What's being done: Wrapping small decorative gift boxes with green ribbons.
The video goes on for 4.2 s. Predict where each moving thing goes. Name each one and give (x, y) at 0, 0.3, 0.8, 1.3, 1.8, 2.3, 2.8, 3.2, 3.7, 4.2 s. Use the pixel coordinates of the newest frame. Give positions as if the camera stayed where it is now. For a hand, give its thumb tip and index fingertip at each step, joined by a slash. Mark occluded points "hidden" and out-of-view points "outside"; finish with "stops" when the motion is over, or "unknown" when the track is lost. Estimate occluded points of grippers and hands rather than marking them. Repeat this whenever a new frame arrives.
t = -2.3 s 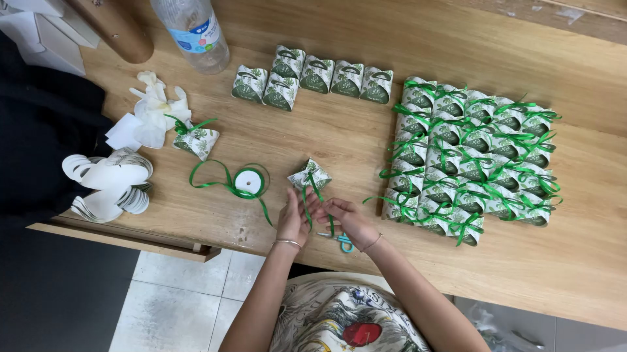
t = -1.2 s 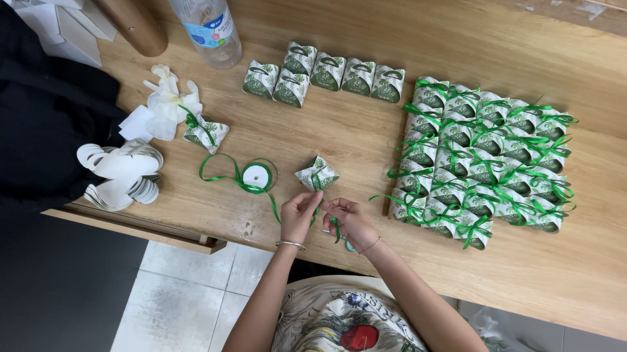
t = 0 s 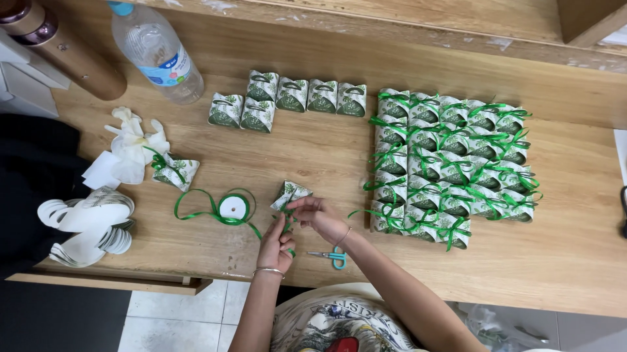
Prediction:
green satin ribbon piece: (287, 208) (287, 206) (293, 208) (299, 200) (292, 199) (290, 196) (287, 194) (289, 195) (290, 200) (285, 201)
left hand: (280, 217)/(286, 215) (280, 211)/(283, 212) (284, 211)/(287, 213) (289, 220)/(286, 223) (268, 225)/(271, 229) (259, 218)/(256, 224) (279, 209)/(272, 204) (278, 203)/(274, 205) (274, 223)/(273, 225) (268, 213)/(274, 211)
right hand: (296, 215)/(289, 207) (289, 212)/(290, 207) (308, 196)/(307, 194) (319, 184)/(318, 180) (323, 174)/(328, 168) (325, 174)/(333, 168) (295, 195)/(293, 184) (304, 195)/(304, 192) (314, 208)/(312, 210) (292, 203)/(286, 200)

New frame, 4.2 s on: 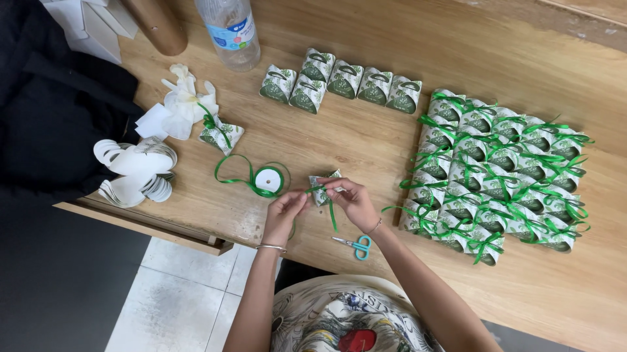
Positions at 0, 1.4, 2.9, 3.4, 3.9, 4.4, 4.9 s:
green and white leaf-print gift box: (324, 187) (319, 191) (331, 197) (336, 195) (349, 177) (355, 177) (358, 175)
green satin ribbon piece: (321, 189) (327, 191) (327, 196) (322, 188) (340, 178) (345, 176) (354, 170)
left hand: (303, 197)/(307, 196) (281, 200)/(285, 204) (299, 211)/(296, 209) (316, 187)/(313, 180) (329, 177)/(335, 186) (330, 176)/(330, 182) (335, 170)/(341, 165)
right hand: (329, 192)/(324, 188) (333, 192)/(329, 188) (338, 211)/(328, 203) (342, 197)/(334, 186) (357, 181)/(350, 172) (361, 180)/(360, 176) (363, 177)/(362, 171)

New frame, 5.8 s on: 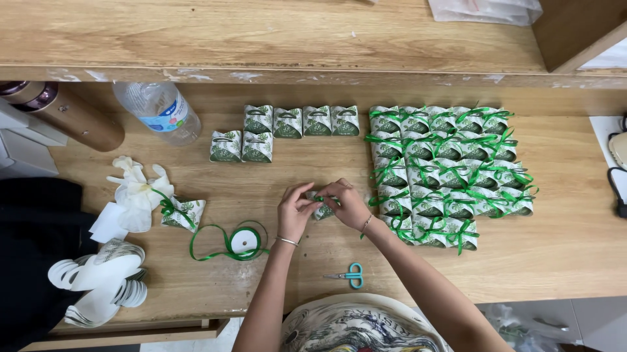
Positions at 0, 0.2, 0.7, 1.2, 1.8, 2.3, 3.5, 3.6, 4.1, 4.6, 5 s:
green satin ribbon piece: (318, 198) (320, 202) (321, 202) (321, 202) (323, 204) (321, 201) (324, 212) stops
left hand: (318, 202)/(311, 183) (318, 205)/(317, 193) (318, 206)/(315, 204) (320, 206)/(313, 204) (320, 210)/(320, 205) (321, 219)/(325, 205) (319, 209)/(323, 201) (320, 210)/(322, 202) (319, 224)/(315, 222) (310, 224)/(302, 223) (307, 223)/(297, 221)
right hand: (325, 201)/(319, 194) (326, 209)/(319, 200) (324, 209)/(315, 199) (321, 199)/(324, 194) (322, 197)/(326, 194) (325, 205)/(323, 191) (339, 219)/(327, 212) (338, 221)/(328, 214) (341, 220)/(333, 216) (339, 205)/(340, 202) (341, 200)/(340, 200)

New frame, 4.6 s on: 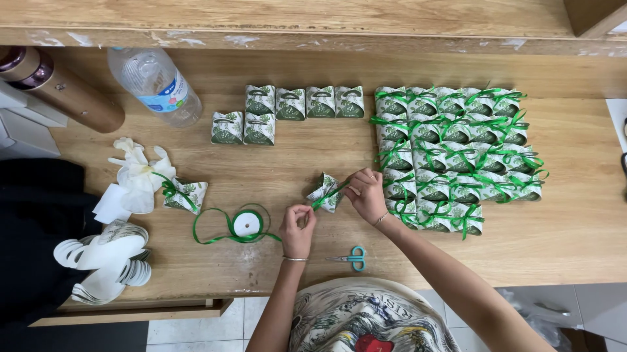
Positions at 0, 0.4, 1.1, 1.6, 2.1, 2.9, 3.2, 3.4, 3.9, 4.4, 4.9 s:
green satin ribbon piece: (328, 196) (327, 195) (316, 190) (316, 190) (318, 190) (318, 191) (316, 190) (318, 192) (312, 192) (308, 190) (307, 185)
left hand: (312, 211)/(305, 209) (309, 210)/(299, 208) (296, 191)/(292, 186) (302, 183)/(305, 186) (304, 192)/(306, 192) (297, 184)/(312, 182) (300, 187)/(311, 183) (297, 191)/(308, 187) (306, 218)/(297, 208) (305, 216)/(296, 213) (289, 208)/(298, 207)
right hand: (342, 192)/(343, 188) (344, 187)/(342, 186) (330, 189)/(328, 177) (321, 180)/(318, 172) (323, 178)/(318, 172) (324, 182)/(320, 171) (323, 182)/(319, 171) (327, 179)/(324, 173) (348, 256)/(349, 251) (358, 260)/(356, 248) (367, 249)/(364, 253)

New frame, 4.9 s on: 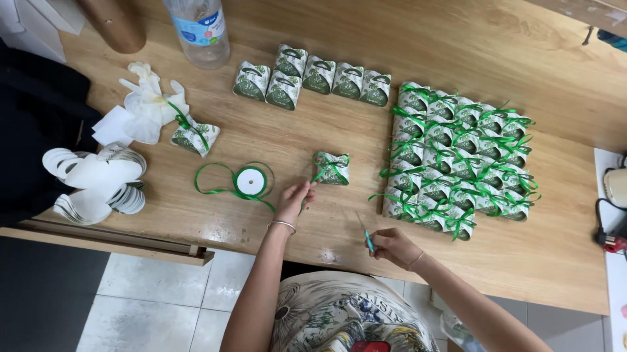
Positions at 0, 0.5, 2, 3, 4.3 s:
small teal-handled scissors: (366, 236) (346, 195) (347, 201) (338, 226) (338, 226)
left hand: (306, 184)/(313, 185) (312, 183)/(312, 187) (306, 189)/(296, 182) (312, 155)/(314, 163) (316, 167)/(306, 159)
right hand: (372, 240)/(367, 244) (350, 205)/(358, 204) (356, 208)/(360, 198) (344, 159)/(340, 163) (330, 173)/(330, 149)

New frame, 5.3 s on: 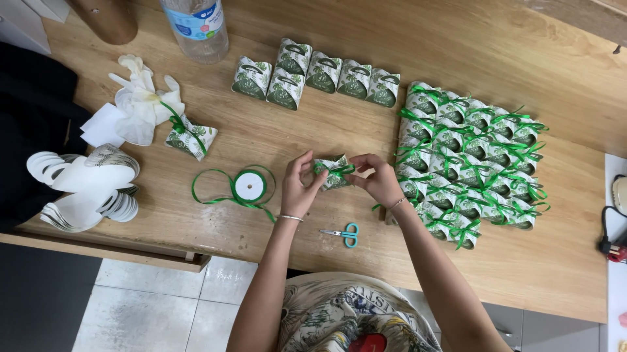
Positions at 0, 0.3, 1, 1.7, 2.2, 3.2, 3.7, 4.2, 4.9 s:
left hand: (325, 170)/(310, 153) (323, 165)/(323, 169) (317, 163)/(321, 156) (328, 174)/(317, 160) (329, 173)/(319, 162) (313, 169)/(315, 166) stops
right hand: (347, 175)/(353, 162) (341, 172)/(346, 169) (337, 154)/(332, 154) (340, 182)/(348, 177) (343, 184)/(349, 181) (346, 158)/(342, 156) (349, 159)/(345, 155) (341, 153)/(340, 159) (338, 154)/(336, 159)

